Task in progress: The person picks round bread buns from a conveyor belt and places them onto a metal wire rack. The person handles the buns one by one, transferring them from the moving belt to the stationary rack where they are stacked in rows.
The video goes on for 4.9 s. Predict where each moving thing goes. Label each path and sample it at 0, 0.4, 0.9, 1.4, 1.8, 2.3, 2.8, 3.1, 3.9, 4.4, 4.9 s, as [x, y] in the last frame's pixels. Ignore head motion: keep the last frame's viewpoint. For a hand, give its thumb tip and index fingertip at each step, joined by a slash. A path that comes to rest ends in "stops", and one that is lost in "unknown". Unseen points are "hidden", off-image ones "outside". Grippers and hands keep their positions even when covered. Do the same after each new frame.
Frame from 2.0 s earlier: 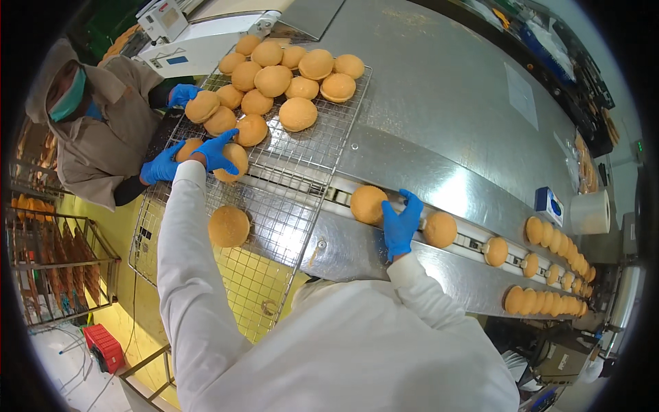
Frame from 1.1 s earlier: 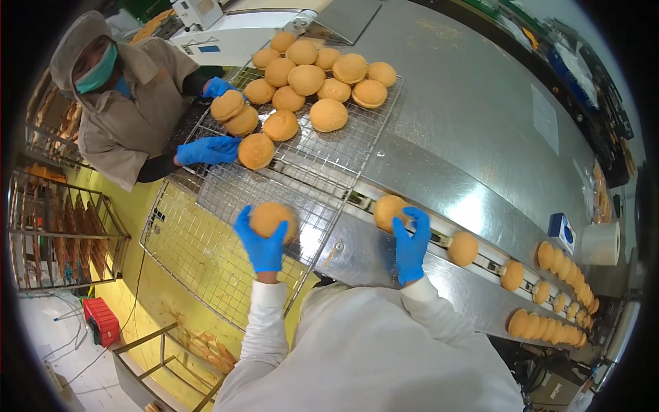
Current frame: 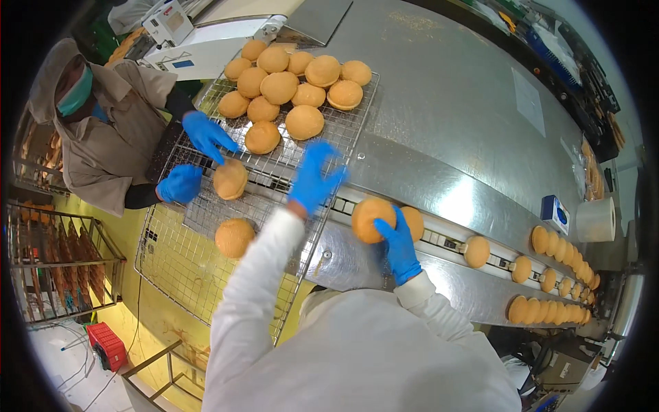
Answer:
round golden bun: [373, 219] [376, 211] [542, 264] [542, 264] [542, 264] [542, 264] [542, 264] [542, 264] hidden hidden hidden
round golden bun: [235, 237] [235, 237] [235, 237] [235, 237] [247, 238] [382, 215] [389, 207] [501, 276] stops
round golden bun: [263, 137] [263, 137] [263, 137] [263, 137] [263, 137] [256, 140] [333, 179] [389, 238] [442, 264] stops
round golden bun: [305, 122] [320, 128] [381, 206] [512, 251] [512, 251] [512, 251] [512, 251] [512, 251] [512, 251] [512, 251] hidden
round golden bun: [230, 179] [230, 179] [273, 204] [323, 247] [369, 220] [421, 244] [520, 293] stops
round golden bun: hidden hidden hidden hidden hidden hidden hidden [255, 180] [338, 237] [379, 220] [527, 284]
round golden bun: hidden hidden hidden hidden hidden hidden hidden [287, 150] [287, 150] [274, 185] [379, 220]
round golden bun: [345, 95] [345, 95] [345, 95] [345, 95] [345, 95] [345, 95] [345, 95] [345, 95] [345, 95] [345, 95] [304, 193]
left hand: [341, 171]/[333, 151] [325, 135]/[301, 116] [291, 200]/[266, 171] [330, 235]/[314, 205] [260, 240]/[231, 220] [267, 140]/[241, 133] [333, 202]/[312, 169] [303, 193]/[291, 164] [326, 215]/[318, 196] [290, 188]/[262, 166] [327, 212]/[310, 189]
right hand: [379, 220]/[383, 205] [390, 215]/[404, 200] [387, 208]/[392, 192] [340, 244]/[349, 209] [387, 219]/[396, 197] [386, 217]/[395, 200] [378, 226]/[388, 205] [398, 234]/[404, 219] [344, 238]/[350, 214] [389, 221]/[399, 205] [383, 220]/[390, 201]

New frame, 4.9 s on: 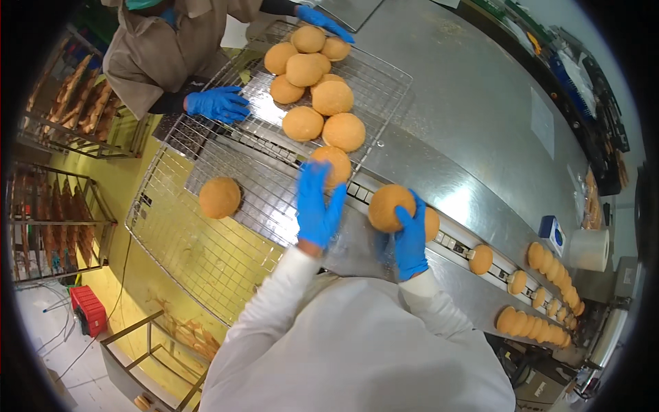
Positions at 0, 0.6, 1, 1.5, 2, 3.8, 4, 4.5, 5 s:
round golden bun: [391, 208] [422, 221] [422, 221] [422, 221] [422, 221] hidden hidden hidden hidden
round golden bun: [219, 198] [219, 198] [243, 205] [393, 201] [526, 274] [526, 274] [526, 274] [526, 274] hidden
round golden bun: [329, 167] [385, 222] [547, 288] [547, 288] [547, 288] [547, 288] [547, 288] hidden hidden
round golden bun: [344, 132] [344, 132] [344, 132] [343, 170] [362, 208] [501, 249] stops
round golden bun: hidden hidden hidden hidden hidden [404, 229] [416, 216] [535, 251] [535, 251]
round golden bun: hidden hidden hidden hidden hidden [276, 131] [282, 134] [370, 228] [381, 200]
left hand: [343, 192]/[329, 166] [291, 189]/[270, 164] [251, 201]/[224, 183] [357, 155]/[344, 128] [366, 225]/[359, 181] [284, 127]/[259, 111] [291, 134]/[266, 118] [348, 171]/[335, 147] [336, 141]/[305, 117]
right hand: [396, 210]/[404, 193] [393, 220]/[399, 202] [398, 212]/[408, 198] [397, 208]/[406, 191] [365, 219]/[371, 200] [408, 222]/[404, 209] [420, 215]/[417, 202] [378, 221]/[379, 204] [410, 206]/[417, 193]

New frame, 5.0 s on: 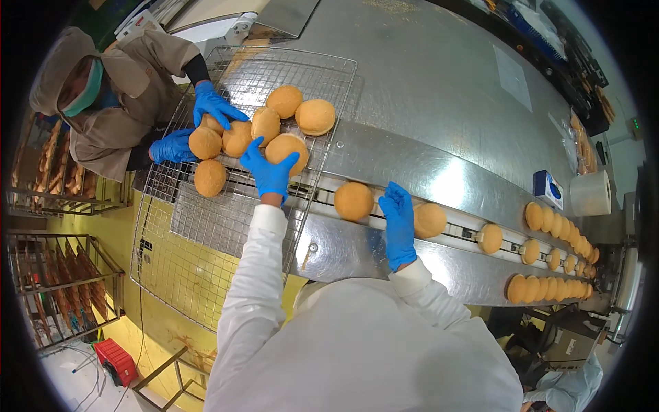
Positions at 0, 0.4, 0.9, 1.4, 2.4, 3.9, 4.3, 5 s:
round golden bun: [286, 153] [362, 203] [374, 206] [374, 206] [374, 206] hidden hidden hidden
round golden bun: [315, 116] [315, 116] [324, 130] [373, 198] [531, 264] [531, 264] [531, 264] hidden
round golden bun: [238, 139] [238, 139] [238, 139] [238, 139] [361, 206] [484, 240] stops
round golden bun: [205, 142] [205, 142] [205, 142] [205, 142] [251, 158] [542, 253] stops
round golden bun: [210, 177] [210, 177] [210, 177] [210, 177] [210, 177] [370, 216] [393, 214] [449, 229]
round golden bun: [284, 102] [284, 102] [284, 102] [284, 102] [284, 102] [284, 102] [283, 150] [396, 221]
round golden bun: hidden [215, 120] [215, 120] [215, 120] [215, 120] [215, 120] [215, 120] [235, 170]
left hand: [296, 154]/[261, 138] [358, 198]/[348, 171] [335, 139]/[311, 114] [283, 175]/[260, 157] [271, 160]/[249, 142] [313, 178]/[292, 149] [294, 160]/[275, 132] [250, 174]/[219, 154]
right hand: [382, 201]/[389, 185] [361, 202]/[372, 182] [411, 201]/[423, 189] [382, 203]/[390, 186] [380, 202]/[394, 186] [379, 214]/[383, 196] [398, 211]/[405, 195] [406, 204]/[407, 199]

